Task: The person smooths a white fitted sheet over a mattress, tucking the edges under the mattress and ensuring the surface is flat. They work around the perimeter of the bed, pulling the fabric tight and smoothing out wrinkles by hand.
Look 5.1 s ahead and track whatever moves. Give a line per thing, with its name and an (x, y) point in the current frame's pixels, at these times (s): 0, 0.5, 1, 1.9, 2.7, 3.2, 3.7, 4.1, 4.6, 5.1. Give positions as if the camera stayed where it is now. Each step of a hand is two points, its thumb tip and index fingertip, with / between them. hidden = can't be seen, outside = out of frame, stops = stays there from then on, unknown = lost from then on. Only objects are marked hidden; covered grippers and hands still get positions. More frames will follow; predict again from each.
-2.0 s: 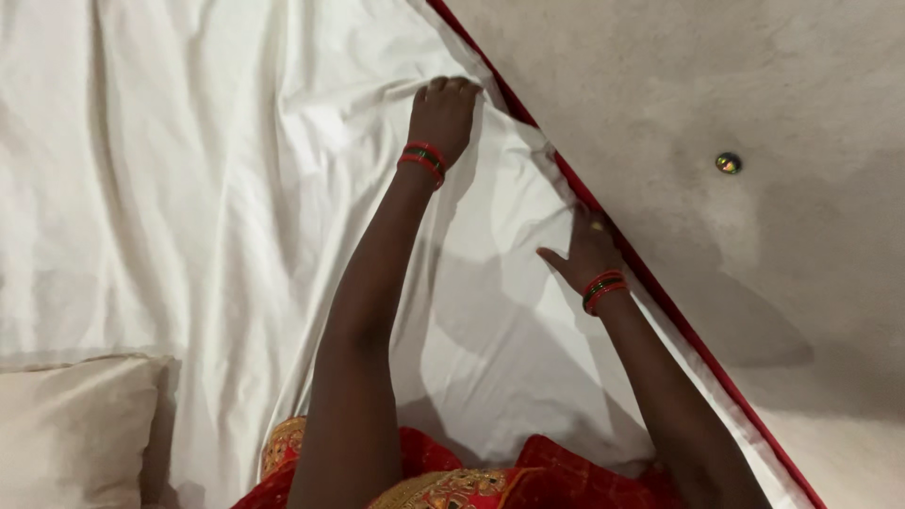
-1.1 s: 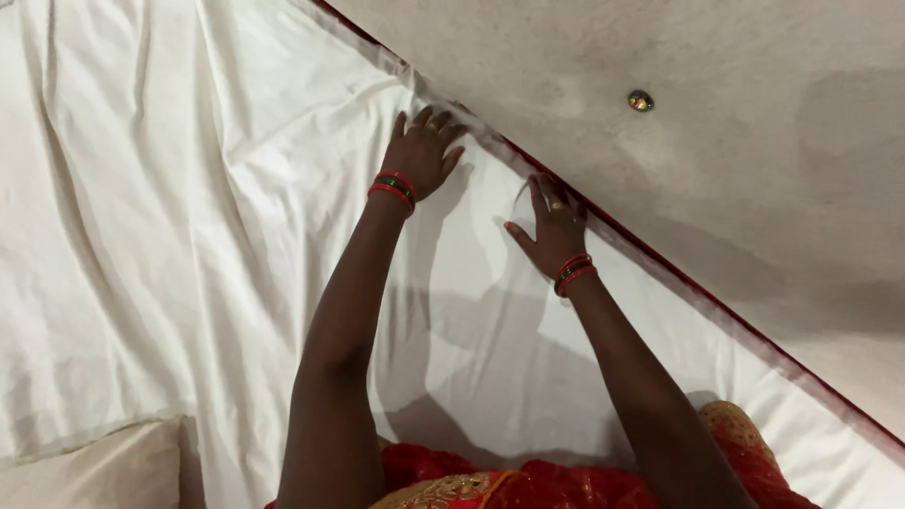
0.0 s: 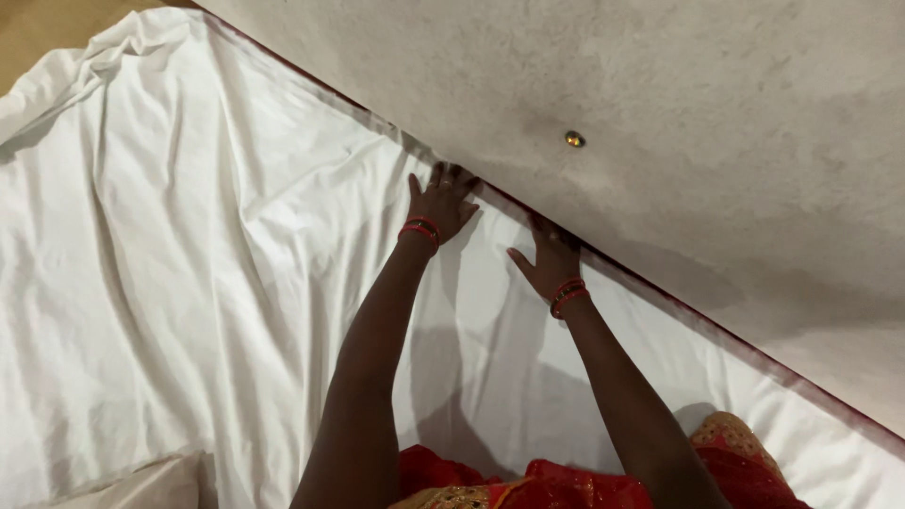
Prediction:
white bed sheet: (269, 297) (277, 296) (267, 289) (286, 274) (317, 288) (319, 295) (328, 296) (330, 293) (326, 298) (301, 289)
left hand: (473, 207)/(475, 178) (478, 206)/(473, 171) (429, 185)/(430, 159) (462, 192)/(459, 164) (523, 261)/(536, 225) (525, 258)/(539, 221) (528, 256)/(540, 220) (528, 256)/(540, 219) (528, 256)/(538, 219) (520, 267)/(524, 230)
right hand: (510, 253)/(534, 214) (500, 260)/(529, 209) (474, 253)/(496, 205) (500, 240)/(525, 200) (556, 262)/(576, 232) (571, 267)/(576, 247) (548, 270)/(568, 232) (582, 299)/(613, 265) (574, 291)/(613, 254) (532, 267)/(533, 238)

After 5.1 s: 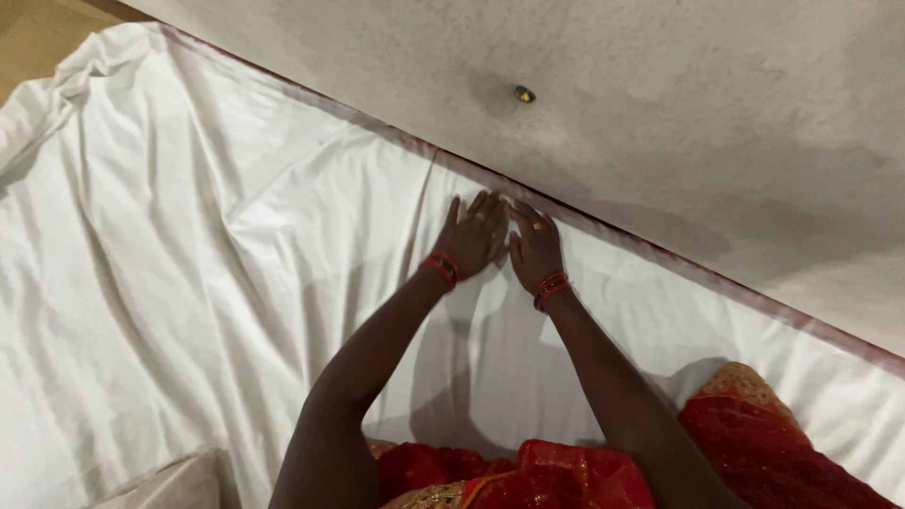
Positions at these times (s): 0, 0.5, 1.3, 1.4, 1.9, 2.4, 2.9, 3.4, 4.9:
white bed sheet: (283, 283) (270, 284) (226, 279) (224, 278) (248, 278) (248, 273) (232, 284) (208, 294) (232, 251)
left hand: (503, 236)/(503, 197) (461, 294)/(477, 252) (360, 168)/(348, 130) (359, 158)/(354, 125) (374, 131)/(359, 108) (406, 142)/(403, 128) (401, 171)/(391, 134) (368, 196)/(363, 161) (174, 179)/(138, 163)
right hand: (514, 234)/(511, 204) (498, 231)/(507, 198) (432, 216)/(446, 169) (431, 213)/(439, 166) (414, 209)/(434, 153) (413, 211)/(439, 146) (407, 220)/(434, 139) (412, 217)/(436, 137) (369, 207)/(368, 142)

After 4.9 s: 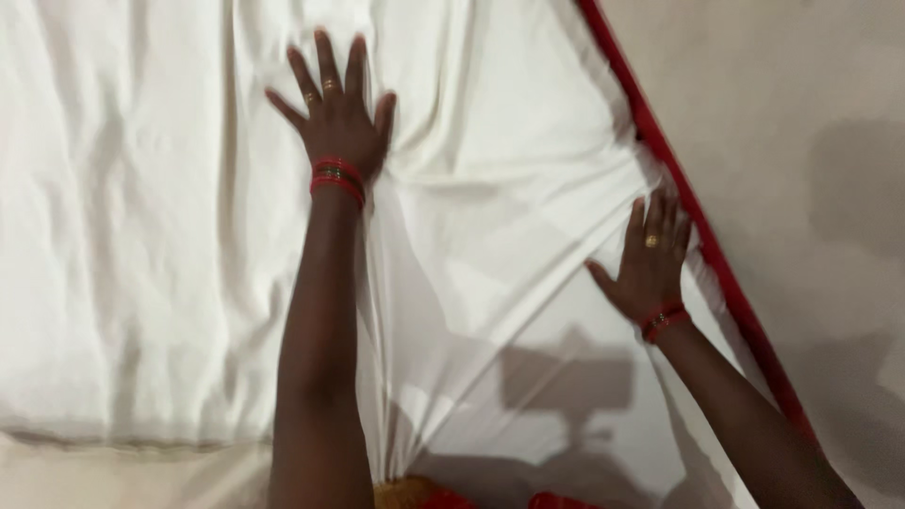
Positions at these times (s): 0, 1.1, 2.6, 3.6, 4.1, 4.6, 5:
white bed sheet: (410, 226) (194, 158) (258, 146) (456, 439) outside outside outside
cream pillow: (127, 481) (127, 481) (127, 481) (127, 481) (127, 481) (127, 481) outside
left hand: (388, 90)/(352, 36) (341, 18)/(335, 4) (586, 59)/(606, 21) (322, 464)/(315, 473) outside outside outside
right hand: (586, 261)/(645, 196) (608, 251)/(651, 179) (573, 163)/(630, 80) (668, 314)/(750, 216) (651, 447)/(715, 393) outside outside

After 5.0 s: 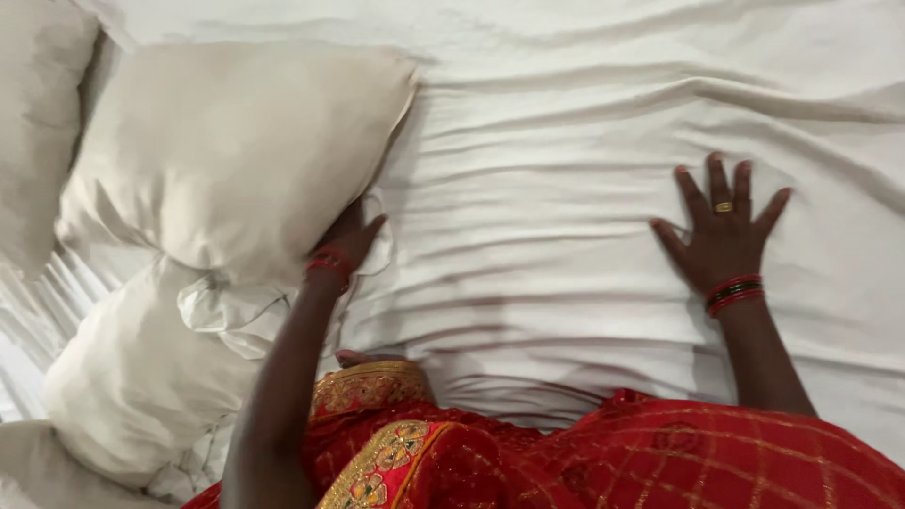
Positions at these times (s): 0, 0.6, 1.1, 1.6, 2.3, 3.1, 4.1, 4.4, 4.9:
white bed sheet: (537, 184) (555, 168) (565, 189) (593, 155) (571, 111) (722, 130) outside outside outside
cream pillow: (233, 156) (223, 179) (223, 179) (223, 179) (223, 179) (223, 179) (223, 179) hidden hidden
left hand: (387, 216)/(359, 180) (488, 163)/(477, 152) (486, 103)/(475, 109) (530, 60)/(521, 59) (728, 74)/(739, 31) (806, 9)/outside outside outside unknown
right hand: (652, 224)/(680, 168) (728, 184)/(757, 146) (758, 137)/(788, 95) (794, 176)/(849, 131) (810, 172)/(855, 127) outside outside outside outside

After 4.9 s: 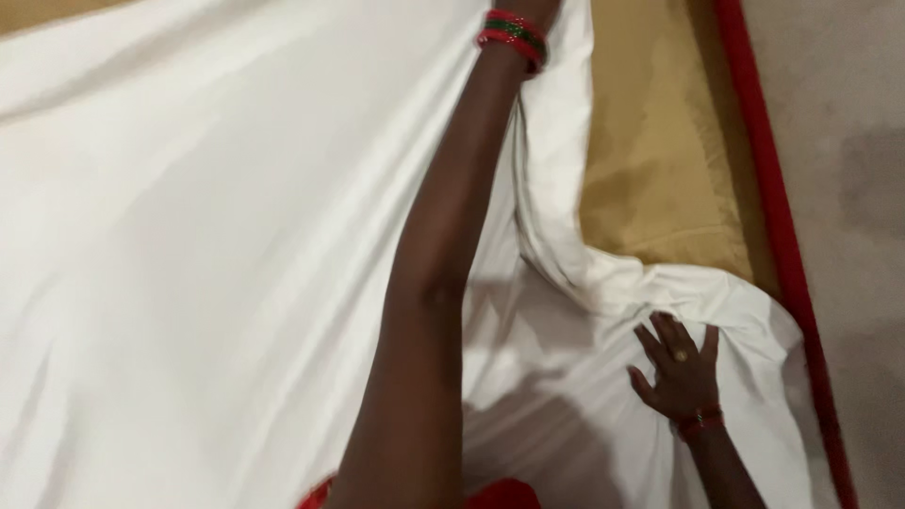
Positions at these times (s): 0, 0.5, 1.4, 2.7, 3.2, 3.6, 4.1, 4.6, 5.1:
white bed sheet: (297, 269) (350, 206) (443, 251) (638, 413) (655, 461) (658, 485) (664, 498) (663, 494) (674, 488)
right hand: (628, 365)/(637, 325) (640, 364)/(640, 324) (761, 384)/(782, 362) (797, 432)/(837, 416) (795, 462)/(856, 464) outside outside outside (818, 498)/(858, 481)

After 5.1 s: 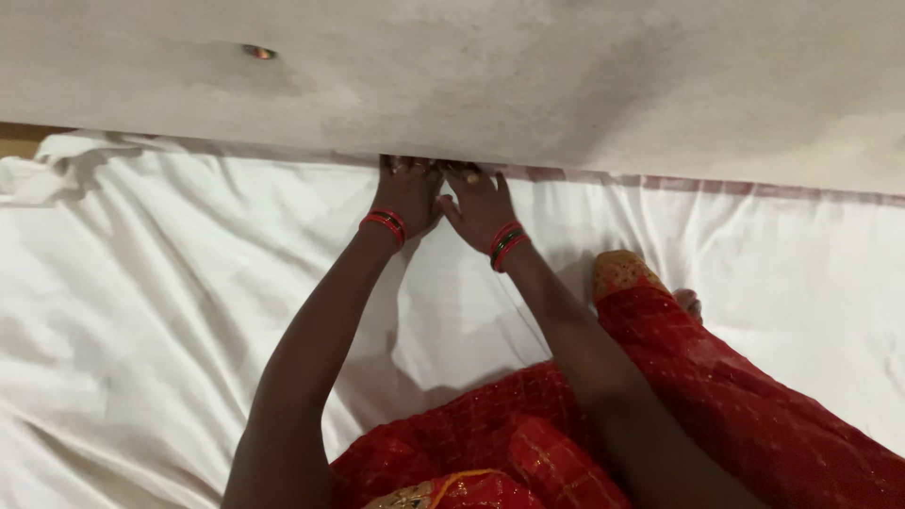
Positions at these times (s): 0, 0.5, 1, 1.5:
white bed sheet: (396, 311) (359, 326) (161, 414) (134, 390)
left hand: (441, 200)/(438, 162) (379, 190)/(364, 151) (318, 204)/(309, 158) (277, 179)/(273, 152)
right hand: (441, 201)/(443, 163) (397, 213)/(425, 156) (330, 209)/(328, 158) (301, 213)/(291, 148)

